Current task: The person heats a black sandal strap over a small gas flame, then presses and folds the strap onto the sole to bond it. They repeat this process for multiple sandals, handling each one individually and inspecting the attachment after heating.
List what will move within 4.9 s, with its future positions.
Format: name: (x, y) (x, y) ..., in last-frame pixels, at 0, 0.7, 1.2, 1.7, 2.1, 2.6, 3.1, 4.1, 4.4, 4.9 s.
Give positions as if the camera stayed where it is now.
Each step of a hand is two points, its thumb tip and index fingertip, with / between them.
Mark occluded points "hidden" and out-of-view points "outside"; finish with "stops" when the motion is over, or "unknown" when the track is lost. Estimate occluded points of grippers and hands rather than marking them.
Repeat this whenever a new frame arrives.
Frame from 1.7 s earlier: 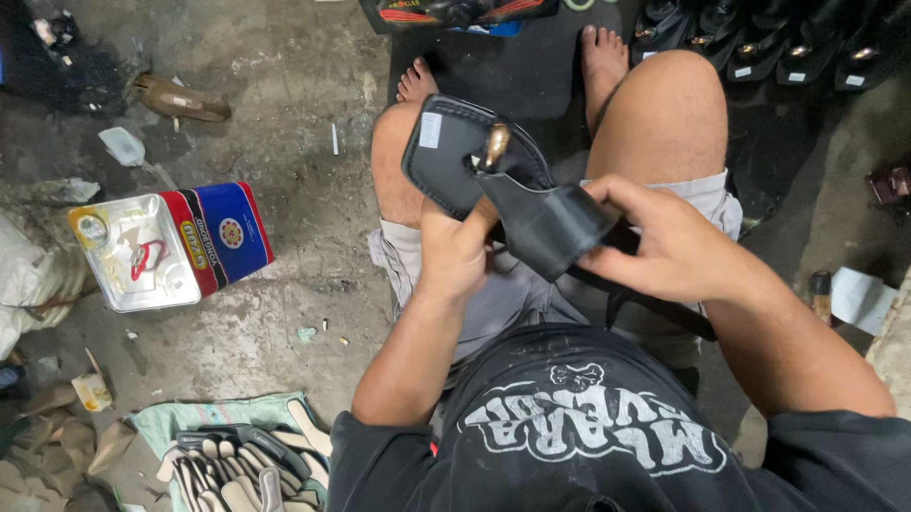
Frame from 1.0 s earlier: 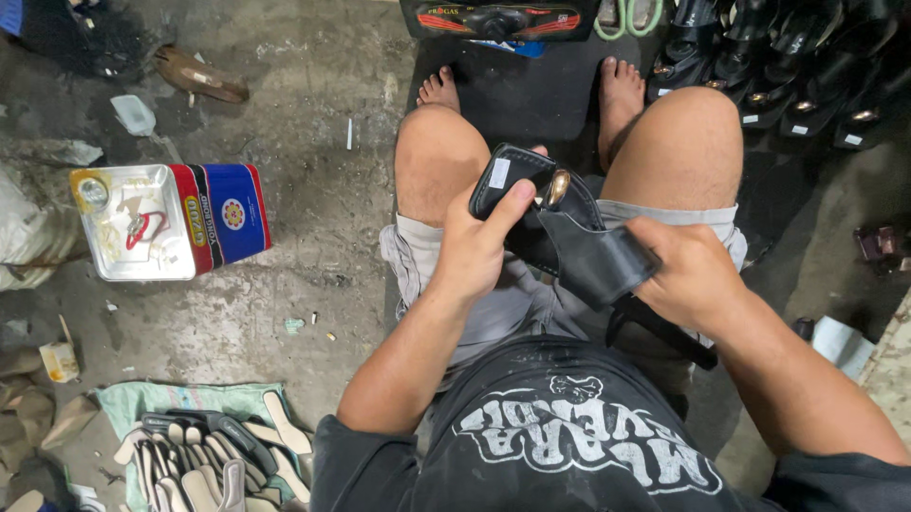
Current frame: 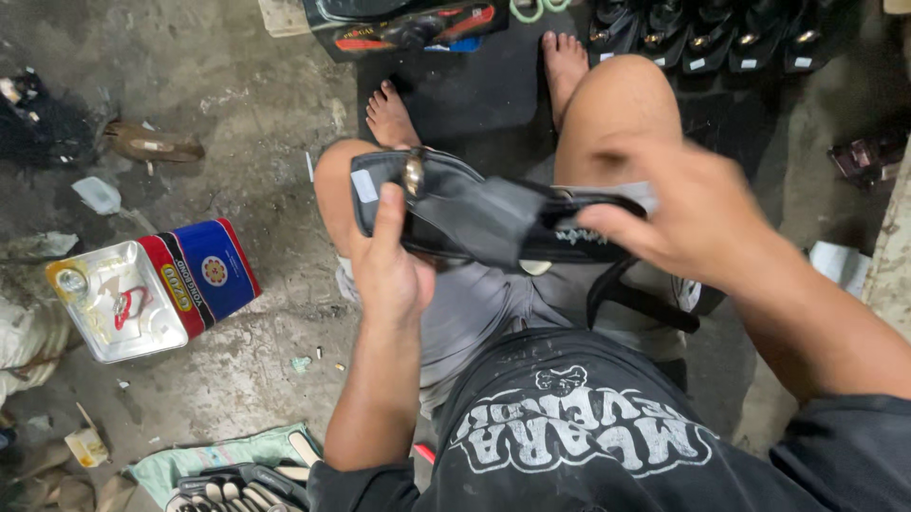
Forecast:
black sandal with gold toe ornament: (498, 220) (459, 99) outside outside (467, 131) (434, 295) (432, 299) (463, 301) (468, 303) (430, 303)
black cobbler's hammer: (635, 297) (635, 297) (635, 297) (635, 297) (635, 297) (574, 313) (693, 290) (577, 371) (578, 374) (554, 334)
left hand: (385, 188)/(382, 157) (305, 92)/(348, 68) (386, 58)/(387, 22) (415, 52)/(392, 11) (410, 165)/(290, 12) (443, 283)/(395, 147) (452, 353)/(384, 217) (485, 368)/(427, 247) (489, 367)/(433, 245) (447, 347)/(363, 245)
right hand: (582, 230)/(598, 200) (599, 206)/(616, 153) outside unknown

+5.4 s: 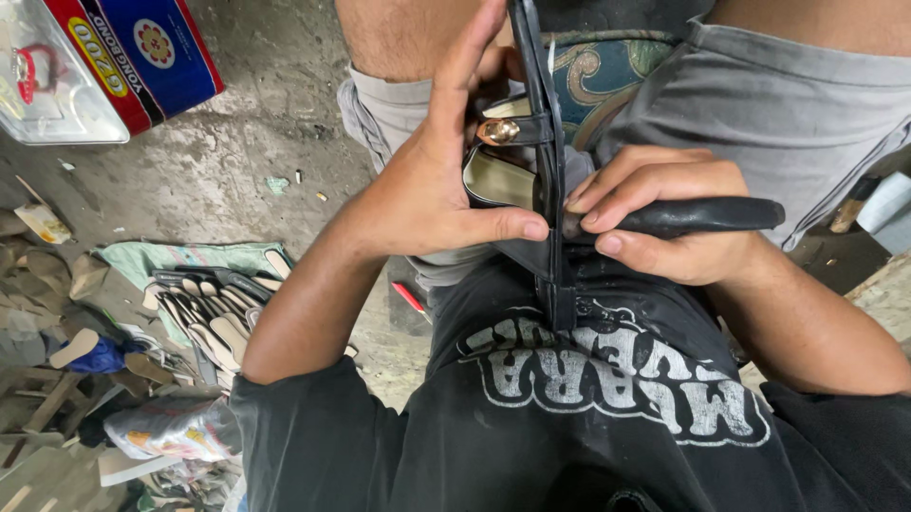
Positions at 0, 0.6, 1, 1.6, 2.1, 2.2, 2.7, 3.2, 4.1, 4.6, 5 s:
black sandal with gold toe ornament: (538, 171) (539, 169) (540, 172) (563, 119) (576, 144) (582, 146) (599, 135) (614, 151) (663, 176) (721, 221) (709, 189)
black cobbler's hammer: (680, 216) (685, 230) (665, 262) (720, 177) (763, 174) (772, 176) (769, 145) (834, 178) outside outside outside
left hand: (542, 239)/(469, 37) (535, 270)/(461, 35) (546, 274)/(487, 64) (550, 165)/outside (582, 197)/(552, 21) (595, 190)/(563, 24) (608, 164)/outside (620, 185)/(624, 58) (690, 228)/(713, 140) (737, 293)/(780, 158) (711, 279)/(808, 73)
right hand: (598, 238)/(598, 222) (603, 258)/(598, 243) (592, 267)/(592, 256) (625, 183)/(626, 164) (660, 184)/(662, 162) (660, 188)/(663, 167) (660, 163)/(663, 142) (701, 194)/(707, 169) (762, 239)/(777, 220) (855, 309)/(854, 289) (788, 284)/(795, 264)

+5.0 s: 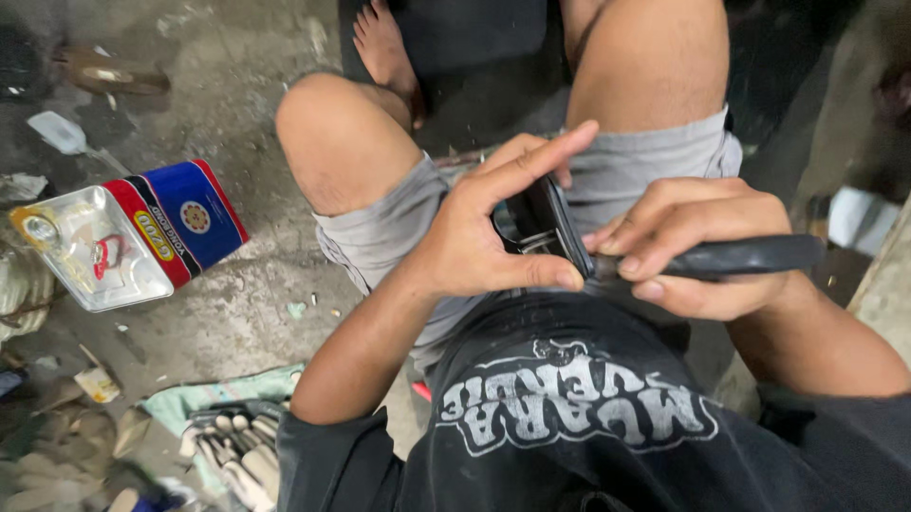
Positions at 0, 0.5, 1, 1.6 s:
black sandal with gold toe ornament: (548, 228) (551, 257) (554, 276) (550, 297)
black cobbler's hammer: (715, 259) (688, 282) (681, 297) (664, 306)
left hand: (576, 292)/(577, 142) (574, 311)/(581, 202) (572, 325)/(585, 228) (562, 327)/(585, 269)
right hand: (637, 283)/(632, 266) (620, 310)/(617, 299) (611, 321)/(611, 310) (605, 329)/(601, 320)

